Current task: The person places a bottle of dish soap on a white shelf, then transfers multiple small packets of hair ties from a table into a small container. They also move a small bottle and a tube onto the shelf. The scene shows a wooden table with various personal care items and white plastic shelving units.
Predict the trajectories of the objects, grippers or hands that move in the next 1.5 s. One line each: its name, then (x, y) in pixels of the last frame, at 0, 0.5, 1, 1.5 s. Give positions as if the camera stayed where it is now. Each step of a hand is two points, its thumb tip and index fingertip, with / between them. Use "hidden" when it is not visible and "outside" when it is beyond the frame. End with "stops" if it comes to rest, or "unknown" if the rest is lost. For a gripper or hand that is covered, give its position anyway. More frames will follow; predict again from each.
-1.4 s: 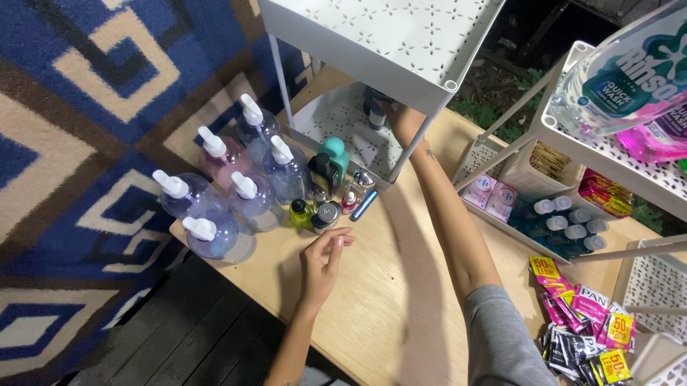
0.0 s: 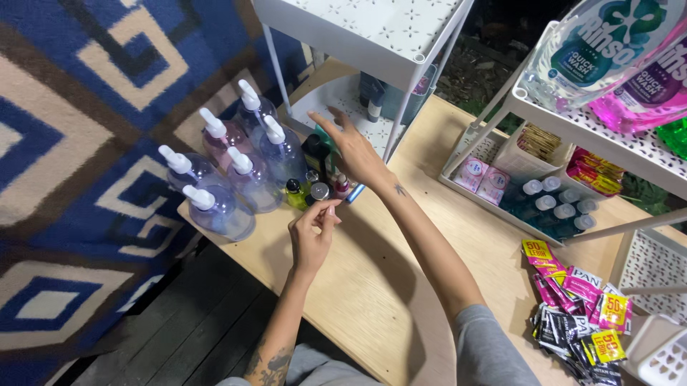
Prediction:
teal bottle with round cap: (323, 139) (331, 136) (428, 191) (552, 217)
left hand: (332, 207)/(337, 201) (326, 211)/(332, 203) (442, 224)/(406, 163) (553, 262)/(542, 195)
right hand: (342, 152)/(312, 111) (342, 150)/(327, 116) (424, 205)/(454, 154) (555, 236)/(545, 205)

